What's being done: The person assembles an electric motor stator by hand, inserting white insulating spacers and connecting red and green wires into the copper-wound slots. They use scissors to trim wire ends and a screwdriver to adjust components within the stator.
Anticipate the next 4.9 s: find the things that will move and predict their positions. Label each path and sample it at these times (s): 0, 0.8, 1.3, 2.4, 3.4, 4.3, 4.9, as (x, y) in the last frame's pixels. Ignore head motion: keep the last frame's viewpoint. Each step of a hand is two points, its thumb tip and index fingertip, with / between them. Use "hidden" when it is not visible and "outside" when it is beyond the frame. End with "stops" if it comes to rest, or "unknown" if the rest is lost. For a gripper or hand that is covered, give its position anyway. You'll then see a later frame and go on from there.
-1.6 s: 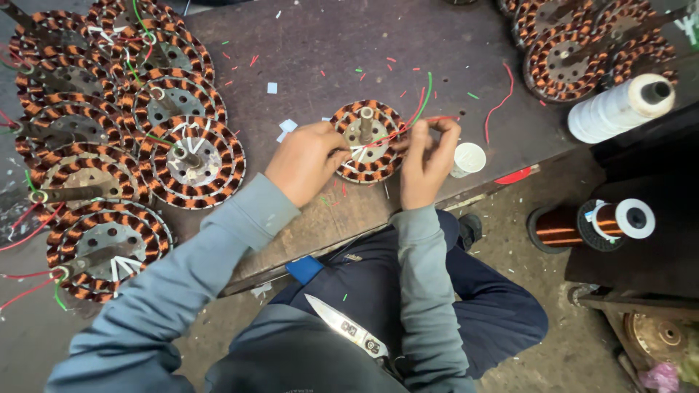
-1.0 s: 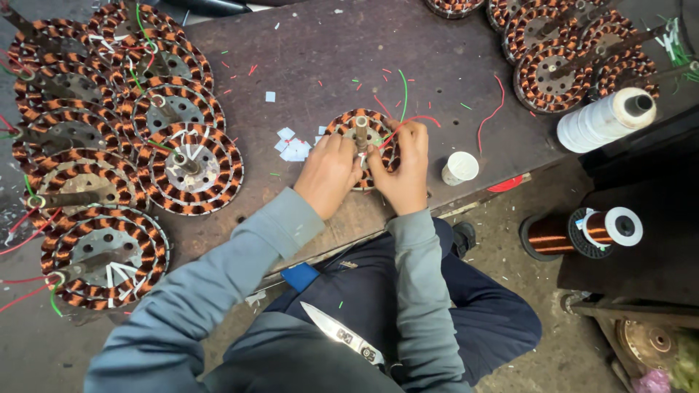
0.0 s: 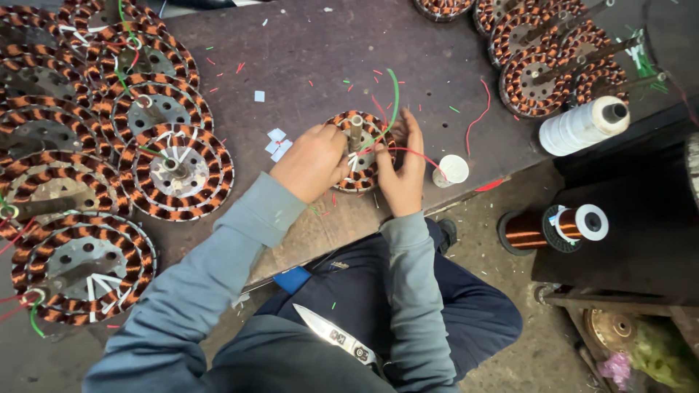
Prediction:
copper-wound stator with shaft: (357, 151) (348, 143) (338, 141) (354, 152) stops
red lead wire: (406, 150) (396, 145) (361, 143) (390, 153) (384, 148) stops
left hand: (346, 160)/(339, 149) (349, 171)/(351, 161) (345, 170)/(346, 156) (338, 166)/(332, 136) stops
right hand: (379, 146)/(405, 111) (382, 165)/(391, 160) (337, 165)/(344, 153) (367, 189)/(371, 193) (355, 176)/(363, 171) (357, 170)/(365, 161) (363, 181)/(369, 172)

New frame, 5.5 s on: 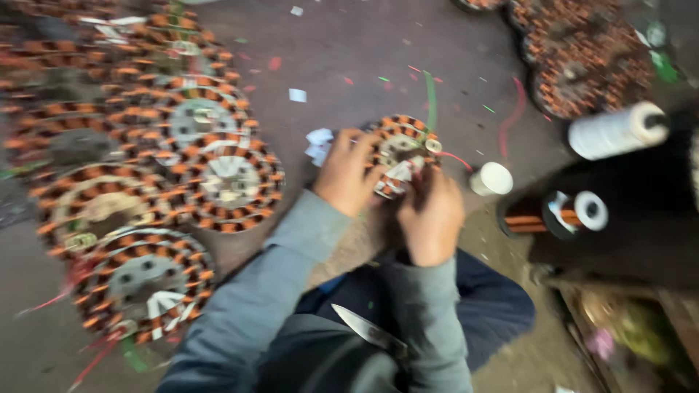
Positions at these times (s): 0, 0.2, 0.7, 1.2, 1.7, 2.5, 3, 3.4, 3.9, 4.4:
copper-wound stator with shaft: (399, 156) (394, 147) (389, 145) (393, 148) (396, 158) (396, 154) (397, 157) stops
red lead wire: (441, 154) (433, 145) (423, 146) (424, 148) (437, 157) (436, 153) (437, 154) (437, 154) (438, 162) (434, 164)
left hand: (381, 169)/(375, 137) (377, 161)/(370, 129) (376, 157)/(371, 127) (377, 159)/(372, 133) (376, 173)/(371, 142) (376, 173)/(373, 143) (376, 173)/(375, 149) (375, 173)/(376, 153) stops
right hand: (413, 189)/(423, 175) (410, 180)/(416, 173) (401, 166)/(413, 168) (401, 170)/(416, 162) (402, 175)/(412, 177) (402, 181)/(413, 179) (400, 175)/(409, 180) (403, 180)/(413, 180) (397, 184)/(407, 183) (398, 179)/(404, 178)

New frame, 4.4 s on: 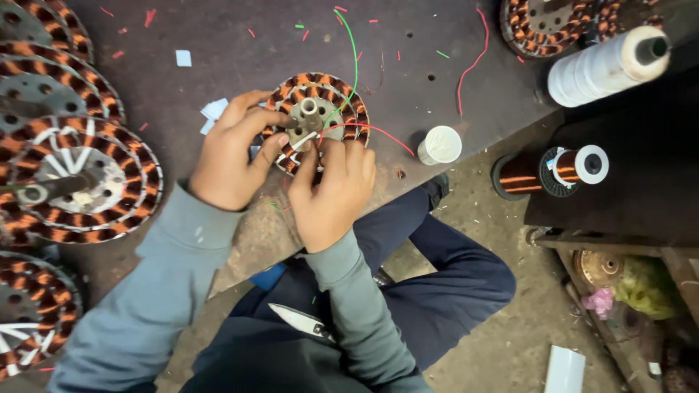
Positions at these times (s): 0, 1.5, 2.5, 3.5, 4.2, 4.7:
red lead wire: (358, 124) (347, 135) (352, 130) (348, 140) stops
left hand: (283, 140)/(282, 119) (303, 156)/(296, 138) (298, 155)/(282, 141) (282, 143)/(288, 132) (299, 145)/(290, 133) (305, 139)/(294, 130)
right hand: (311, 149)/(318, 148) (308, 159)/(317, 152) (307, 160)/(313, 142) (345, 135)/(368, 107) stops

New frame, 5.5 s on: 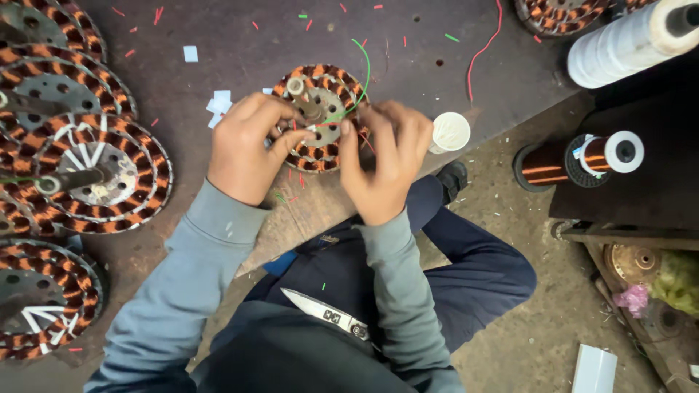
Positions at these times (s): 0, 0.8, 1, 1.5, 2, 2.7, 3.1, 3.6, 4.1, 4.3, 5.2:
red lead wire: (352, 126) (356, 129) (354, 129) (347, 126) (358, 123) (363, 123) (378, 101) (377, 102) (376, 95) (374, 96) (364, 87)
left hand: (309, 137)/(292, 119) (311, 136)/(306, 122) (311, 134)/(304, 119) (312, 129)/(294, 104) (304, 150)/(306, 128) (312, 140)/(305, 129) (318, 137)/(307, 128) (321, 137)/(307, 134) (320, 135)/(307, 131) stops
right hand: (342, 125)/(359, 105) (363, 92)/(361, 95) (359, 91)/(360, 96) (357, 124)/(378, 97) (347, 165)/(336, 155) (353, 155)/(354, 157) (344, 159)/(356, 163) (348, 153)/(357, 157) (336, 149)/(344, 154) (335, 150)/(342, 151) (324, 157)/(327, 150)

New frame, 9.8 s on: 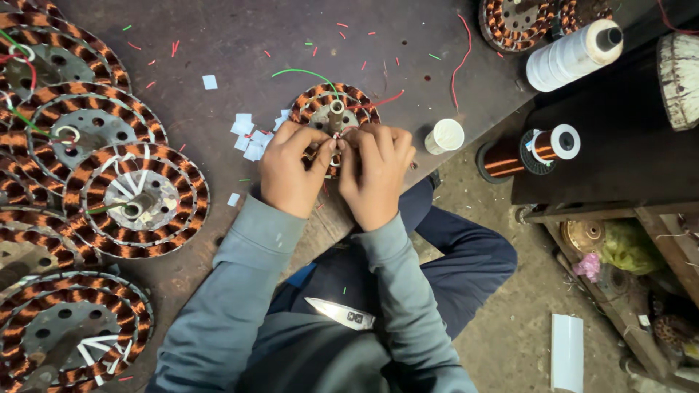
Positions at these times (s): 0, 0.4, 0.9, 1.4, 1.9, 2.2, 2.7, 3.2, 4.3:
red lead wire: (374, 105) (373, 103) (371, 97) (373, 97) (366, 93) (388, 83) (352, 59) (346, 63) (352, 58)
left hand: (332, 143)/(324, 140) (332, 144)/(325, 140) (331, 144)/(325, 140) (332, 146)/(325, 142) (331, 148)/(327, 141) (330, 144)/(316, 128) (334, 127)/(319, 94) (329, 126)/(320, 101) (333, 126)/(322, 100)
right hand: (344, 145)/(349, 137) (351, 151)/(357, 139) (340, 142)/(350, 136) (345, 152)/(355, 142) (339, 142)/(350, 140) (352, 137)/(357, 133) (342, 130)/(349, 124) (378, 149)/(385, 138) (350, 125)/(355, 125)

